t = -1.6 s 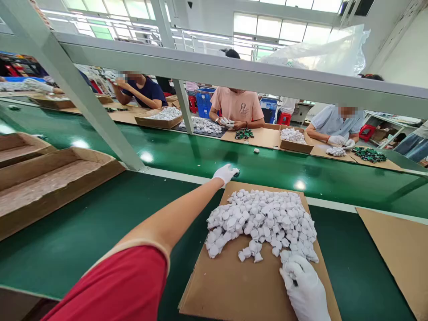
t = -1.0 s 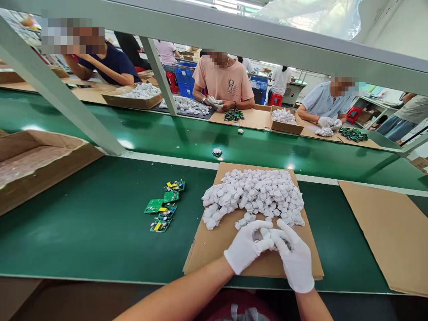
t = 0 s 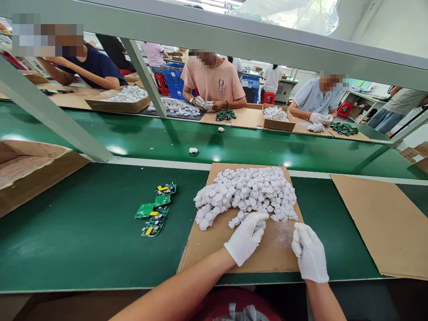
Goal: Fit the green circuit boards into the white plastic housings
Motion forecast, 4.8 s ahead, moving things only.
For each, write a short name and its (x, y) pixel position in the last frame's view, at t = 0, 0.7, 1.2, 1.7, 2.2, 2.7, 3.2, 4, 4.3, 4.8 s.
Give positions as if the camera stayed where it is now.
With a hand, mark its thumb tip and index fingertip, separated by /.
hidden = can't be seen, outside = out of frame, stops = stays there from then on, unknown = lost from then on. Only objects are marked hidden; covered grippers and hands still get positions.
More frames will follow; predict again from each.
green circuit board: (156, 216) (156, 216) (156, 210) (200, 204) (258, 237) (258, 239) (258, 237) (258, 238) (260, 241) (261, 241)
small white housing piece: (296, 236) hidden hidden hidden (265, 242) (265, 241) (264, 243) (264, 248) hidden hidden
left hand: (263, 231)/(269, 217) (234, 229)/(246, 219) (172, 193)/(170, 184) (207, 214)/(206, 193) (262, 249)/(264, 233) (264, 249)/(268, 238) (269, 246)/(269, 246) (265, 241)/(268, 248) (272, 253)/(265, 253) (262, 241)/(268, 244)
right hand: (301, 226)/(296, 228) (282, 253)/(286, 231) unknown

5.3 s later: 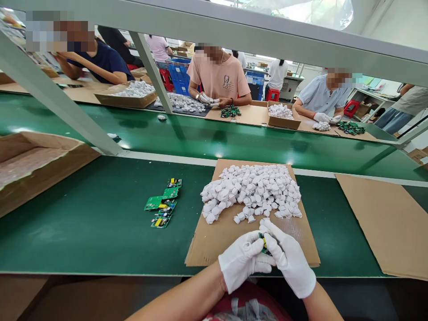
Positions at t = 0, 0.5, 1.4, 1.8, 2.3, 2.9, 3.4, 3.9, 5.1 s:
green circuit board: (263, 241) (260, 241) (267, 236) (262, 235) (264, 234) (263, 237) (225, 173) hidden (179, 149)
small white housing piece: hidden hidden (266, 241) (266, 241) (266, 240) hidden hidden hidden (178, 148)
left hand: (265, 242)/(270, 241) (266, 246)/(274, 241) (267, 233)/(274, 244) (272, 245)/(277, 240) (266, 234)/(273, 239) (273, 244)/(275, 241) (230, 180)/(228, 172) unknown
right hand: (266, 241)/(263, 221) (266, 239)/(262, 218) (260, 242)/(257, 228) (264, 236)/(256, 227) (260, 241)/(255, 230) (266, 236)/(255, 226) (271, 229)/(271, 218) (267, 227)/(267, 219) (261, 259)/(263, 230)

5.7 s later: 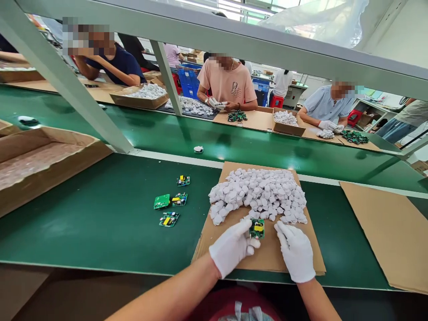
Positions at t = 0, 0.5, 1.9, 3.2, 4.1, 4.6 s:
green circuit board: (257, 228) (271, 234) (270, 237) (275, 243) (276, 242) (273, 246)
left hand: (253, 218)/(257, 225) (272, 248)/(275, 242) (273, 241)/(276, 232) (279, 242)/(275, 255) (277, 243)/(279, 250) (275, 251)/(279, 245)
right hand: (282, 232)/(277, 224) (292, 240)/(281, 239) (279, 248)/(277, 232) (273, 256)/(277, 227) (273, 247)/(271, 225) (273, 248)/(270, 228)

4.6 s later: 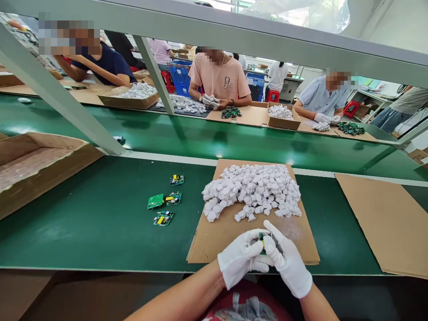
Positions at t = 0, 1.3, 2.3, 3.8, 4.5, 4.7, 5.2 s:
green circuit board: (264, 240) (266, 236) (264, 238) (168, 143) stops
green circuit board: (177, 179) (177, 179) (177, 179) (179, 180) (232, 223) (234, 223) (236, 220)
left hand: (265, 244)/(271, 238) (269, 240)/(275, 245) (274, 251)/(276, 241) (174, 185)/(175, 172) (231, 241)/(241, 222) (242, 234)/(244, 220) (245, 228)/(247, 215)
right hand: (265, 241)/(263, 222) (269, 237)/(259, 226) (264, 238)/(255, 230) (268, 226)/(264, 214) (249, 218)/(243, 206) (257, 221)/(252, 214) (256, 220)/(253, 215)

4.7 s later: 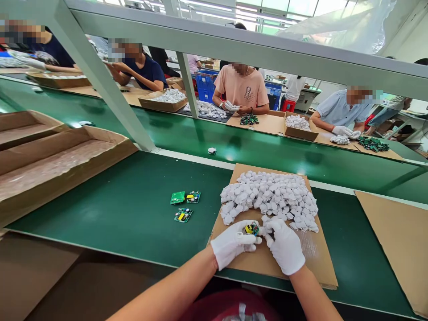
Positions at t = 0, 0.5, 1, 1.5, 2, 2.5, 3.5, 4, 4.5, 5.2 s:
green circuit board: (251, 230) (253, 227) (255, 233) (264, 234) (262, 237) (267, 243) (281, 246) (282, 245) (280, 243) (282, 246)
small white housing piece: (262, 231) (264, 231) hidden hidden hidden hidden (288, 254) (288, 253) (284, 249) hidden
left hand: (259, 242)/(260, 228) (262, 236)/(264, 224) (263, 246)/(264, 228) (272, 241)/(272, 229) (271, 248)/(271, 233) (272, 241)/(268, 240) (287, 252)/(286, 241) (287, 254)/(287, 237) (287, 249)/(287, 241) (294, 255)/(287, 259)
right hand: (271, 231)/(266, 223) (271, 230)/(267, 224) (290, 261)/(291, 241) (280, 273)/(276, 244) (288, 269)/(291, 241) (285, 277)/(285, 244) (295, 262)/(293, 254) (294, 263)/(291, 257) (287, 257)/(284, 242) (285, 260)/(281, 245)

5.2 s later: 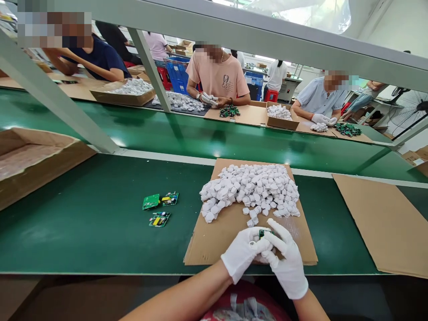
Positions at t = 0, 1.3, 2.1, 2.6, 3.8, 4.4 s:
left hand: (274, 241)/(269, 246) (272, 240)/(271, 240) (265, 242)/(271, 235) (265, 244)/(269, 240) (272, 244)/(271, 248) (273, 245)/(275, 243)
right hand: (267, 247)/(263, 234) (263, 250)/(267, 222) (269, 235)/(265, 219) (269, 239)/(264, 221) (274, 237)/(263, 227) (266, 239)/(261, 227)

